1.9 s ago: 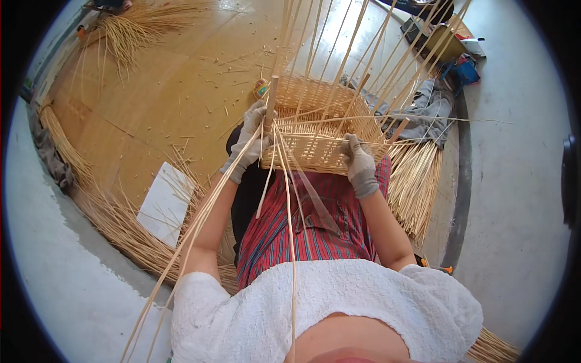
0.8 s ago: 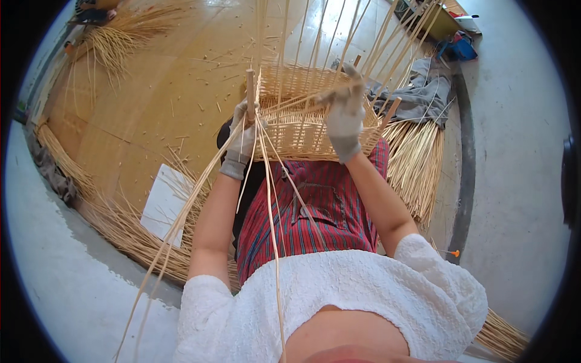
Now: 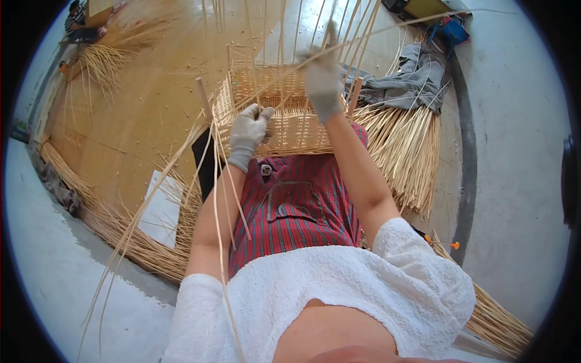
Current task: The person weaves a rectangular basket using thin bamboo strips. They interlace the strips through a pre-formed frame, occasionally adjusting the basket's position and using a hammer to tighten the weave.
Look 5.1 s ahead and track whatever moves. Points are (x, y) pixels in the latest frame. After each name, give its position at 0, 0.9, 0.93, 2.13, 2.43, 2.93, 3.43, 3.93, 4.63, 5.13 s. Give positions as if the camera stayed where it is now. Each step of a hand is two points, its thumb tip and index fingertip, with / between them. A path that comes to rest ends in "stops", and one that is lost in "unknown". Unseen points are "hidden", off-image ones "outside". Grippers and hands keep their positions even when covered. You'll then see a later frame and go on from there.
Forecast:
left hand: (271, 109)/(268, 116) (294, 129)/(311, 110) (294, 128)/(311, 111) (231, 142)/(242, 116) (236, 139)/(246, 116) (274, 130)/(285, 111) (313, 136)/(320, 105) (338, 121)/(337, 87) (309, 150)/(312, 140) (197, 138)/(193, 135)
right hand: (308, 66)/(312, 45) (361, 108)/(365, 94) (366, 119)/(368, 108) (282, 86)/(289, 71) (297, 76)/(308, 45) (355, 95)/(363, 77) (382, 82)/(377, 79) (371, 128)/(360, 127) (387, 106)/(398, 102) (259, 187)/(255, 185)

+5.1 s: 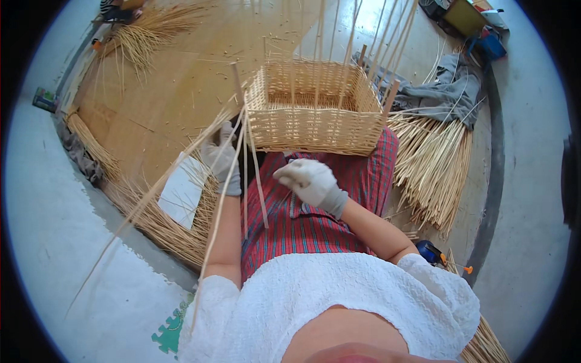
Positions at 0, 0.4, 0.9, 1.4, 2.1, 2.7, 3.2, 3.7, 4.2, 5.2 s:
left hand: (225, 124)/(222, 120) (238, 129)/(235, 120) (258, 119)/(257, 102) (274, 113)/(249, 96) (261, 110)/(248, 99) (283, 118)/(279, 115) (302, 103)/(288, 89) (328, 132)/(341, 108) (237, 117)/(234, 111) (307, 130)/(319, 101)
right hand: (283, 180)/(279, 177) (218, 177)/(215, 161) (321, 120)/(317, 119) (311, 116)/(313, 112) (273, 59)/(273, 19) (358, 119)/(356, 118) (381, 113)/(381, 108) (386, 138)/(395, 119) (256, 172)/(245, 161) (357, 107)/(366, 88)

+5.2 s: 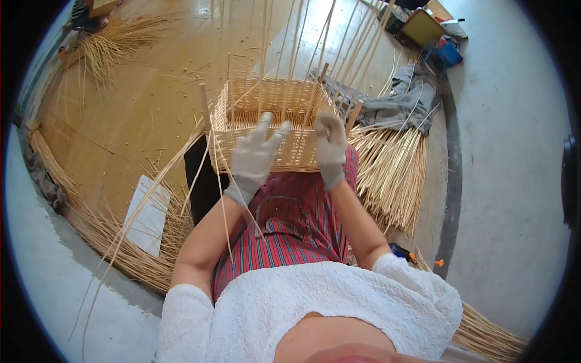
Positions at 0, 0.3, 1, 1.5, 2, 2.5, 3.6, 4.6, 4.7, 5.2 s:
left hand: (271, 150)/(284, 122) (275, 147)/(291, 124) (345, 149)/(341, 118) (195, 145)/(195, 142) (224, 144)/(218, 122) (223, 131)/(220, 123) (281, 144)/(299, 127) (215, 152)/(208, 131) (213, 152)/(205, 132) (218, 152)/(208, 134)
right hand: (321, 126)/(330, 107) (350, 121)/(354, 111) (389, 139)/(387, 131) (283, 187)/(277, 180) (262, 152)/(255, 149) (240, 62)/(247, 39) (344, 141)/(341, 138) (219, 77)/(240, 82) (220, 83)/(238, 82) (280, 126)/(273, 121)

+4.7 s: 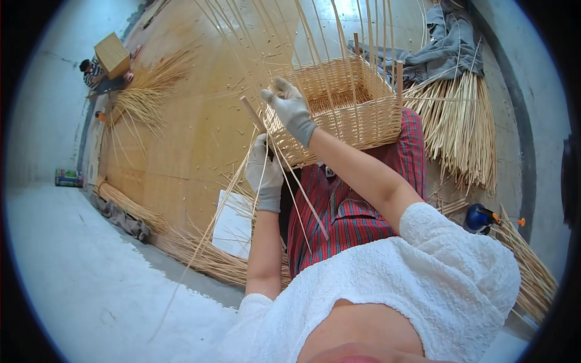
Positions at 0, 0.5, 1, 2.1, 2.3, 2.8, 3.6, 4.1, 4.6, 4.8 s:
left hand: (279, 154)/(265, 138) (284, 152)/(269, 139) (300, 120)/(276, 103) (266, 144)/(261, 146) (265, 161)/(261, 154) (278, 143)/(278, 126) (318, 142)/(308, 135) (331, 136)/(328, 111) (346, 174)/(349, 158) (346, 173)/(348, 158)
right hand: (260, 91)/(278, 82) (332, 112)/(324, 109) (304, 78)/(298, 47) (327, 169)/(318, 165) (274, 193)/(263, 186) (324, 143)/(315, 137) (358, 109)/(353, 105) (382, 126)/(378, 111) (347, 173)/(347, 166) (347, 171)/(346, 165)

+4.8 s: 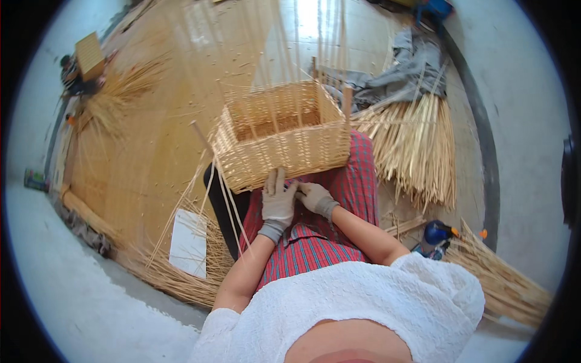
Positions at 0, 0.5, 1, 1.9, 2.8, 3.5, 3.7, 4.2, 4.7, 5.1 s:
rectangular woven bamboo basket with loose strip ends: (281, 133) (279, 136) (270, 141) (267, 136) (282, 134) (285, 135) (280, 133) (283, 131) (279, 135) (278, 136)
left hand: (294, 195)/(296, 180) (275, 189)/(271, 177) (226, 170)/(212, 154) (233, 161)/(214, 152) (274, 164)/(251, 132) (284, 155)/(280, 132) (308, 143)/(308, 121) (308, 143)/(309, 124) (304, 154)/(306, 122) (295, 152)/(286, 126)
right hand: (295, 193)/(295, 188) (285, 191)/(281, 178) (239, 192)/(232, 178) (230, 210)/(212, 198) (262, 131)/(261, 117) (338, 144)/(333, 138) (330, 134)/(326, 129) (332, 115)/(337, 100) (324, 90)/(317, 69) (318, 165)/(317, 156)

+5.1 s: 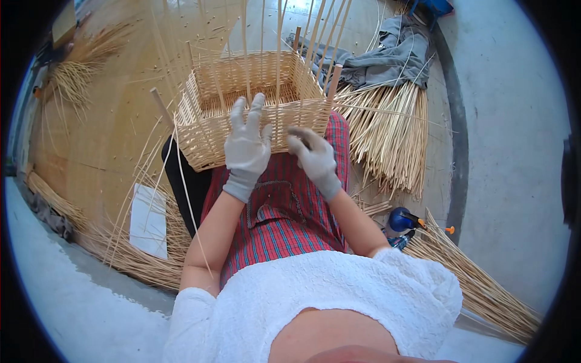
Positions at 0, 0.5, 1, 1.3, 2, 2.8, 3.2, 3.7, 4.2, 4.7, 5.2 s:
rectangular woven bamboo basket with loose strip ends: (251, 108) (241, 106) (239, 108) (238, 106) (237, 108) (232, 110) (236, 112) (234, 107) (243, 105) (248, 102) (252, 105)
left hand: (269, 128)/(263, 97) (221, 134)/(203, 124) (197, 129)/(183, 120) (202, 131)/(195, 113) (247, 126)/(240, 103) (200, 132)/(172, 119) (184, 113)/(186, 110) (206, 125)/(194, 112) (231, 138)/(219, 107) (199, 135)/(175, 123) (195, 137)/(189, 116)
right hand: (292, 144)/(291, 133) (266, 121)/(261, 110) (194, 187)/(183, 177) (247, 113)/(242, 111) (272, 77)/(272, 62) (210, 171)/(196, 165) (156, 90)/(147, 83) (197, 113)/(192, 108) (246, 82)/(245, 75) (200, 165)/(180, 150) (232, 128)/(225, 132)

